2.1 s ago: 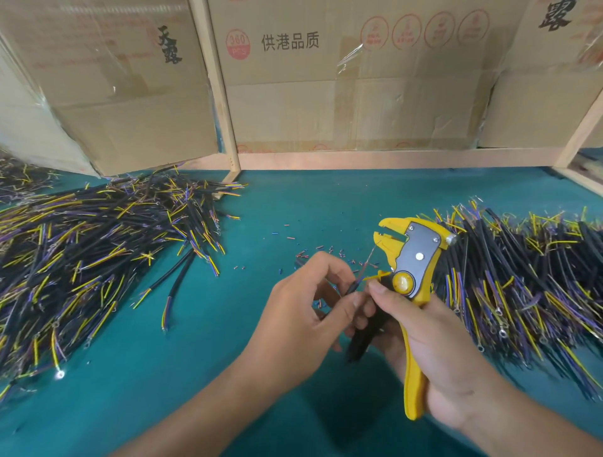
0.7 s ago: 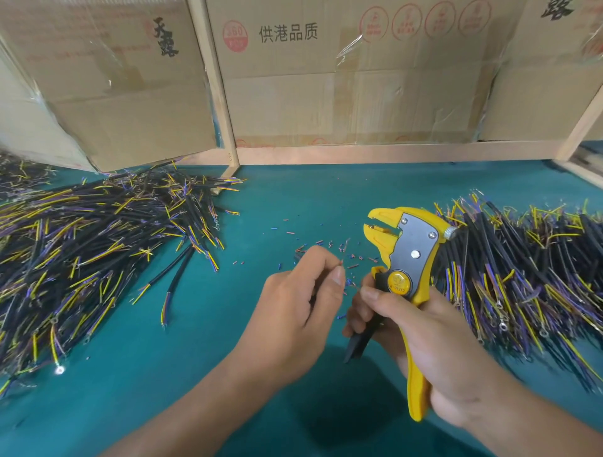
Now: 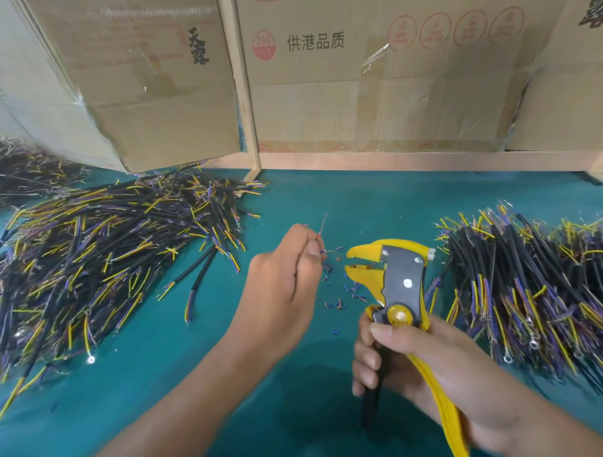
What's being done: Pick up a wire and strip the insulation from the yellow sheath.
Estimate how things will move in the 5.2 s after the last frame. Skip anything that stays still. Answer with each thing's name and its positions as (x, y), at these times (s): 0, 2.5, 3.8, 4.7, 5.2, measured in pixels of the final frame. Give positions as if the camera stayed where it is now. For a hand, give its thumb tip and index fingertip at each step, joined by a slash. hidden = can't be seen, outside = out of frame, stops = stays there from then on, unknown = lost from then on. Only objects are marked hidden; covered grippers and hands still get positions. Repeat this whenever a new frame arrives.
yellow and black wire stripper: (400, 315) (405, 320) (421, 301) hidden hidden
black sheathed wire with yellow lead: (317, 241) (340, 256) (337, 273) hidden hidden
left hand: (311, 242)/(318, 263) (330, 258)/(343, 282) (327, 258)/(342, 253) unknown
right hand: (365, 338)/(364, 345) (364, 331)/(357, 349) (384, 308)/(412, 350) unknown

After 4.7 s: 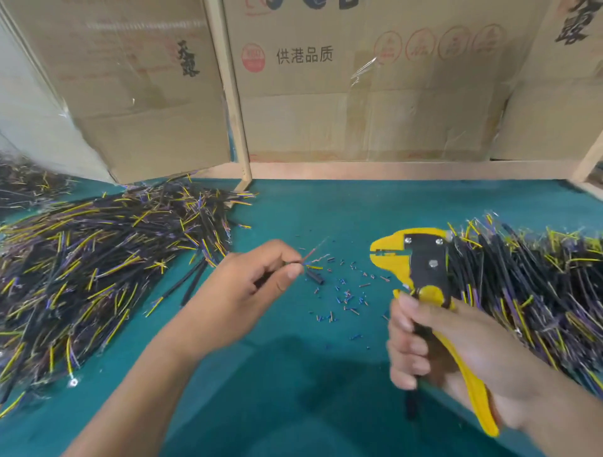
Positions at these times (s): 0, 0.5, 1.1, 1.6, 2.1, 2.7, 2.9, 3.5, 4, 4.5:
yellow and black wire stripper: hidden hidden (402, 328) (409, 319) (410, 319) (442, 292) (475, 264) (421, 306) (420, 315) (425, 317)
black sheathed wire with yellow lead: hidden hidden (298, 296) (293, 292) (277, 292) (248, 275) (248, 273) (284, 281) (301, 285) (301, 287)

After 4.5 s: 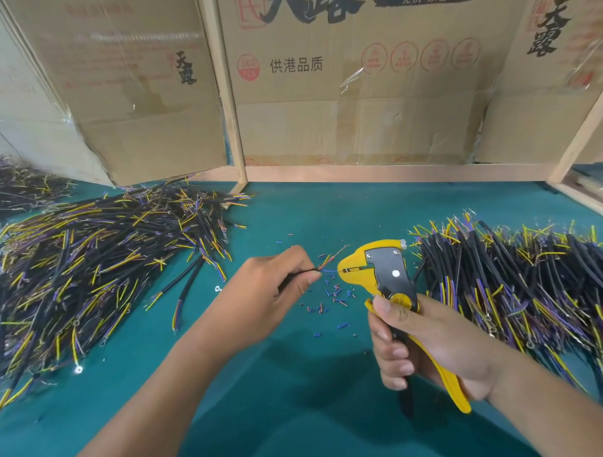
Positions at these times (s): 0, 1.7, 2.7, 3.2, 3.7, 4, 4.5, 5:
yellow and black wire stripper: (400, 302) (392, 287) (383, 286) (386, 278) (396, 275) (398, 273) (391, 278) (389, 289)
black sheathed wire with yellow lead: (190, 281) (190, 281) (228, 288) (270, 283) (263, 264) (256, 248) (287, 250) (303, 254)
left hand: (313, 271)/(300, 283) (387, 198)/(374, 216) (227, 263)/(223, 245) (265, 264)/(281, 258) (254, 242)/(261, 232) (273, 243)/(272, 242) (297, 246)/(301, 247) (310, 259)/(310, 244)
right hand: (369, 303)/(387, 340) (374, 298)/(354, 308) (372, 301)/(346, 308) (394, 260)/(339, 295) (392, 268)/(351, 291) (386, 278)/(350, 286) (375, 289)/(348, 288) (369, 307)/(342, 298)

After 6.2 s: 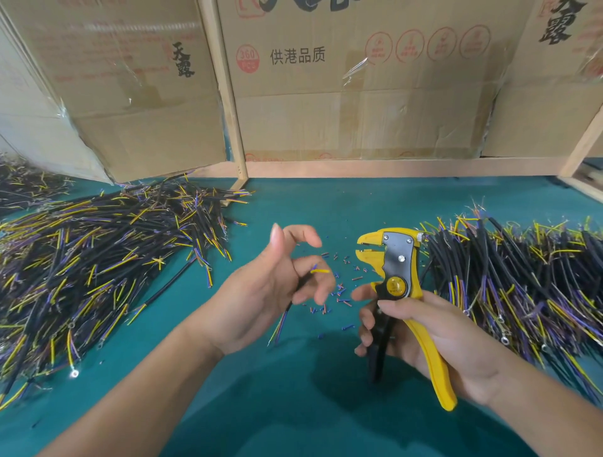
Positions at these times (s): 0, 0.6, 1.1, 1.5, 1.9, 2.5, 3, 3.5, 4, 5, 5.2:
yellow and black wire stripper: (397, 286) (394, 290) (387, 302) (384, 312) (396, 293) (403, 291) (415, 287) (406, 297) (405, 304) (383, 320) (380, 327)
black sheathed wire with yellow lead: (295, 294) (302, 267) (302, 277) (316, 276) (336, 282) (359, 300) (333, 309) (357, 300) (354, 290) (323, 276) (328, 282)
left hand: (291, 231)/(323, 252) (317, 274)/(328, 274) (327, 271)/(336, 285) (325, 275)/(307, 293) (340, 282)/(319, 297) (358, 301)/(343, 312) (378, 289)/(342, 322) (362, 302)/(339, 326) (355, 290)/(371, 345) (315, 255)/(303, 290) (317, 254)/(307, 296)
right hand: (374, 307)/(348, 303) (372, 312)/(344, 304) (367, 323)/(338, 317) (365, 335)/(335, 335) (364, 315)/(352, 311) (371, 303)/(365, 323) (380, 301)/(379, 313) (374, 308)/(372, 325) (374, 312)/(362, 321) (351, 343)/(352, 351) (346, 348)/(349, 358)

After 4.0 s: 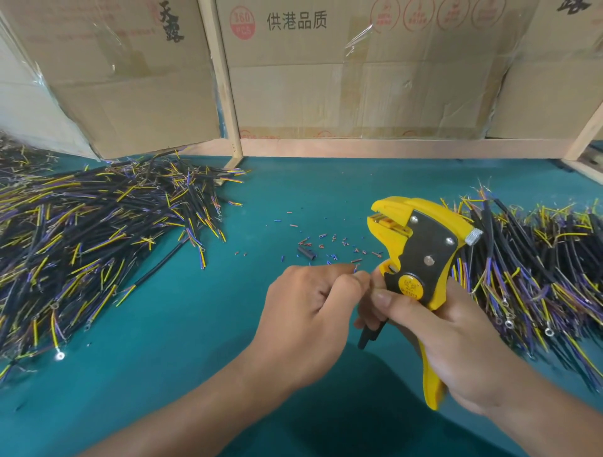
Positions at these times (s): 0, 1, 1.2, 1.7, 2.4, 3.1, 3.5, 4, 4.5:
yellow and black wire stripper: (411, 285) (387, 302) (383, 309) (389, 307) (399, 291) (499, 229) (387, 281) (381, 291) (383, 298)
black sheathed wire with yellow lead: (357, 270) (324, 256) (330, 261) (330, 259) (329, 262) (233, 205) (298, 241) (299, 249) (306, 259)
left hand: (357, 270)/(374, 327) (315, 233)/(301, 270) (318, 232)/(307, 277) (320, 234)/(296, 276) (329, 234)/(294, 279) (229, 174)/(214, 223) (298, 246)/(279, 259) (308, 252)/(281, 262) (313, 268)/(294, 276)
right hand: (378, 294)/(364, 303) (353, 325)/(353, 333) (347, 331)/(350, 341) (355, 322)/(356, 343) (380, 283)/(386, 340) (451, 204)/(439, 250) (379, 332)/(355, 298) (358, 336)/(344, 330) (366, 340)/(354, 335)

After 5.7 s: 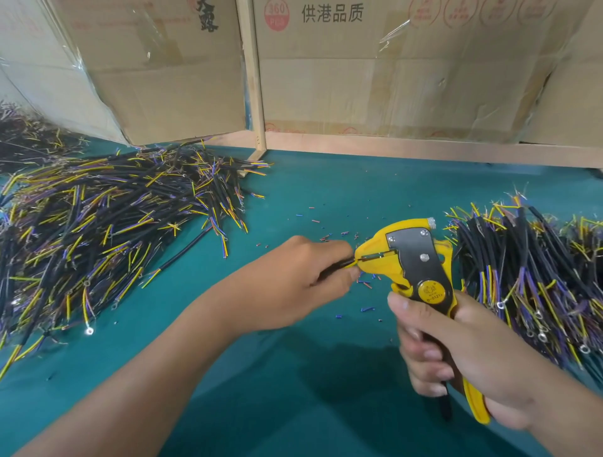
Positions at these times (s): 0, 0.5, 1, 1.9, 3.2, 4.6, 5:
yellow and black wire stripper: (432, 292) (436, 288) (435, 290) (441, 286) (426, 296) (426, 304) (430, 288)
black sheathed wire with yellow lead: (334, 268) (342, 254) (341, 252) (325, 249) (313, 246) (314, 251) (326, 252)
left hand: (354, 268)/(332, 279) (338, 248)/(334, 270) (335, 248)/(330, 268) (326, 248)/(317, 268) (332, 244)/(329, 260) (339, 250)/(335, 269) (337, 248)/(324, 263)
right hand: (386, 309)/(432, 345) (394, 305)/(427, 338) (392, 309)/(427, 346) (399, 316)/(432, 343) (399, 323)/(385, 327) (385, 311)/(406, 350) (390, 299)/(417, 340)

